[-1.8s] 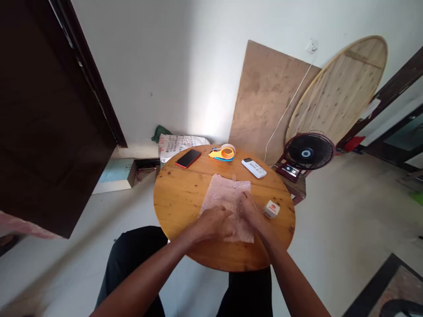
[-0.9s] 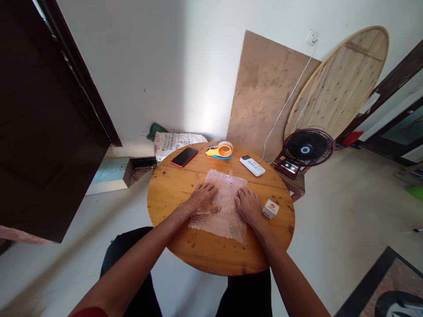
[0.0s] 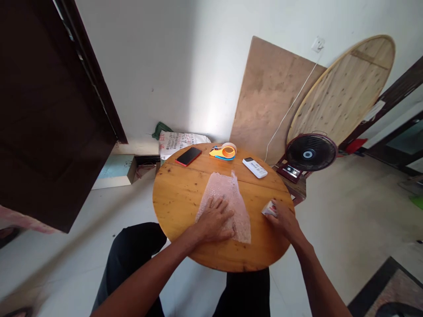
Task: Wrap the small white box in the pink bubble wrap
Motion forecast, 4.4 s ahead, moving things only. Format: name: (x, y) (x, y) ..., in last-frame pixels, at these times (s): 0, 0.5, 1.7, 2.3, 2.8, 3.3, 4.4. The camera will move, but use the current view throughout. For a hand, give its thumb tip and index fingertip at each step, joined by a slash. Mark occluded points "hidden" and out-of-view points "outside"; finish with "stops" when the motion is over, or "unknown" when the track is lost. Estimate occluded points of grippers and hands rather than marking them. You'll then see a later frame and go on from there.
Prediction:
small white box with red logo: (269, 210) (217, 200) (230, 205) (230, 204) (231, 206) (236, 204) (231, 219)
pink bubble wrap sheet: (225, 206) (222, 202) (224, 209) (226, 208) (227, 198) (228, 194) (228, 207)
left hand: (234, 236)/(236, 214) (234, 235)/(238, 209) (117, 192)/(126, 175) (217, 230)/(216, 232) (223, 214)/(226, 213) (230, 203)/(231, 200) (225, 213)/(229, 211)
right hand: (269, 214)/(273, 201) (220, 200)/(217, 195) (233, 211)/(231, 196) (231, 211)/(230, 197) (240, 203)/(234, 197) (239, 209)/(238, 207) (240, 214)/(246, 223)

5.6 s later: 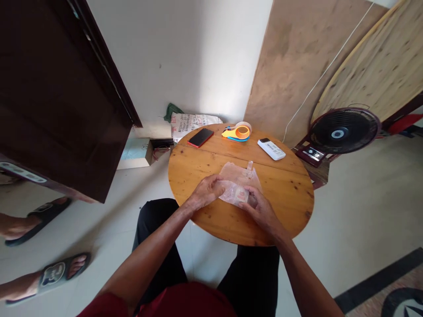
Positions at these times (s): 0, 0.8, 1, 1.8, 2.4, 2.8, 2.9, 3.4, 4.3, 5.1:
pink bubble wrap sheet: (238, 185) (236, 185) (236, 185) (237, 184) (242, 181) (245, 179) (248, 189) (248, 189) (243, 183) (242, 182)
left hand: (223, 189)/(223, 181) (218, 190)/(216, 194) (228, 189)/(225, 192) (227, 193)/(222, 197) (238, 195)/(235, 198) (242, 203)/(245, 207) (242, 202)/(246, 208) (243, 201)/(245, 206) (242, 200)/(245, 198) (242, 197)/(242, 192)
right hand: (242, 204)/(244, 190) (245, 204)/(240, 197) (244, 203)/(240, 197) (245, 202)/(238, 194) (243, 203)/(240, 192) (249, 204)/(249, 185) (257, 204)/(259, 187) (259, 203)/(259, 207) (250, 194)/(246, 201) (247, 202)/(244, 201)

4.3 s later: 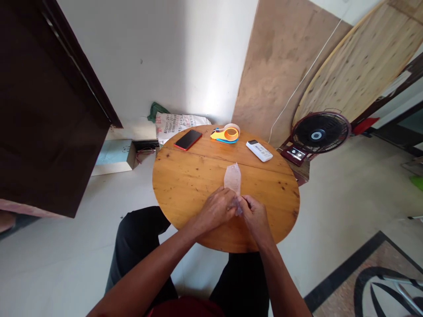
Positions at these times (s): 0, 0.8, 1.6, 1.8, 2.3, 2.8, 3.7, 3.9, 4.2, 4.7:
pink bubble wrap sheet: (233, 187) (232, 186) (232, 189) (232, 190) (233, 189) (234, 190) (236, 190) (233, 194) (233, 203) (231, 204)
left hand: (232, 206)/(235, 203) (232, 202)/(232, 197) (232, 203)/(233, 197) (232, 203)/(239, 190) (232, 202)/(238, 200) (234, 202)/(236, 203) (230, 203)/(237, 196) (229, 202)/(228, 192) (230, 202)/(229, 187) (226, 203)/(229, 201)
right hand: (240, 199)/(237, 206) (237, 207)/(234, 206) (244, 174)/(243, 184) (240, 180)/(236, 182) (240, 176)/(241, 177) (234, 177)/(236, 179) (241, 183)/(241, 185) (240, 188)/(243, 192) (239, 203)/(235, 201) (238, 208)/(233, 205)

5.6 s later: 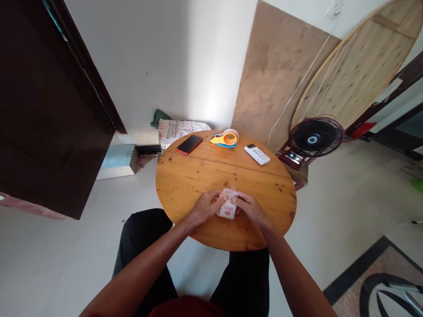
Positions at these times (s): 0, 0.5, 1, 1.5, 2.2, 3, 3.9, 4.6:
small white box with red logo: (228, 210) (228, 206) (229, 203) (228, 202) (227, 200) (229, 196) (229, 186) (229, 188)
pink bubble wrap sheet: (228, 204) (228, 202) (229, 203) (228, 202) (227, 200) (229, 196) (229, 186) (228, 187)
left hand: (226, 199)/(227, 199) (229, 203)/(231, 193) (230, 199)/(230, 195) (231, 194)/(230, 198) (227, 190)/(229, 195) (224, 203)/(227, 192) (223, 194)/(225, 186) (222, 193)/(225, 189)
right hand: (234, 200)/(229, 200) (229, 206)/(227, 195) (231, 202)/(227, 198) (232, 197)/(228, 194) (232, 203)/(228, 195) (232, 202)/(229, 194) (235, 192)/(238, 179) (233, 195)/(234, 184)

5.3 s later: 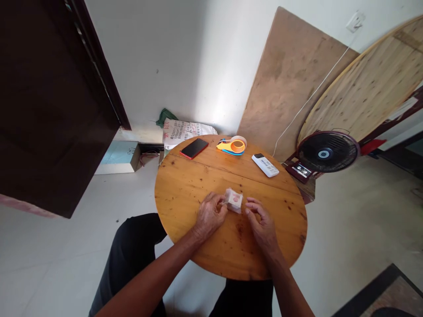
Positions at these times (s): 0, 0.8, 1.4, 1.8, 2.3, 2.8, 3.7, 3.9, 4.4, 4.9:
pink bubble wrap sheet: (233, 201) (234, 199) (238, 192) (238, 191) (241, 193) (238, 195) (233, 191) (231, 190) (234, 205) (231, 211)
left hand: (223, 206)/(227, 202) (230, 206)/(227, 206) (228, 208)/(228, 196) (228, 210)/(231, 198) (230, 207)/(233, 202) (230, 206)/(230, 194) (224, 206)/(231, 194) (221, 206)/(229, 192) (230, 209)/(237, 206) (223, 202)/(226, 203)
right hand: (249, 210)/(246, 207) (244, 187)/(239, 191) (254, 165)/(250, 168) (256, 164)/(253, 163) (253, 194)/(253, 203) (251, 197)/(256, 190) (248, 212)/(238, 206) (237, 204)/(233, 193) (234, 249)/(226, 249) (250, 219)/(242, 206)

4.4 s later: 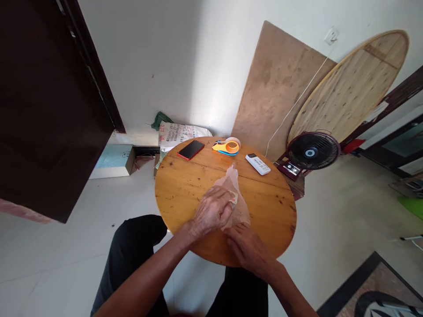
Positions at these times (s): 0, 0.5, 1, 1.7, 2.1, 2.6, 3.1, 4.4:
small white box with red logo: (233, 200) (231, 200) (231, 200) (232, 200) (266, 203) stops
pink bubble wrap sheet: (231, 200) (228, 207) (226, 204) stops
left hand: (227, 203)/(233, 200) (220, 199)/(223, 199) (219, 190)/(220, 191) (227, 222)/(226, 193) (232, 227)/(230, 203) (230, 226)/(230, 206) (227, 197)/(225, 182) (222, 187)/(219, 175)
right hand: (232, 239)/(225, 239) (246, 212)/(238, 201) (248, 202)/(244, 201) (238, 207)/(235, 192) (268, 208)/(272, 197) (238, 201)/(234, 191) (238, 192)/(238, 185) (236, 189)/(239, 182)

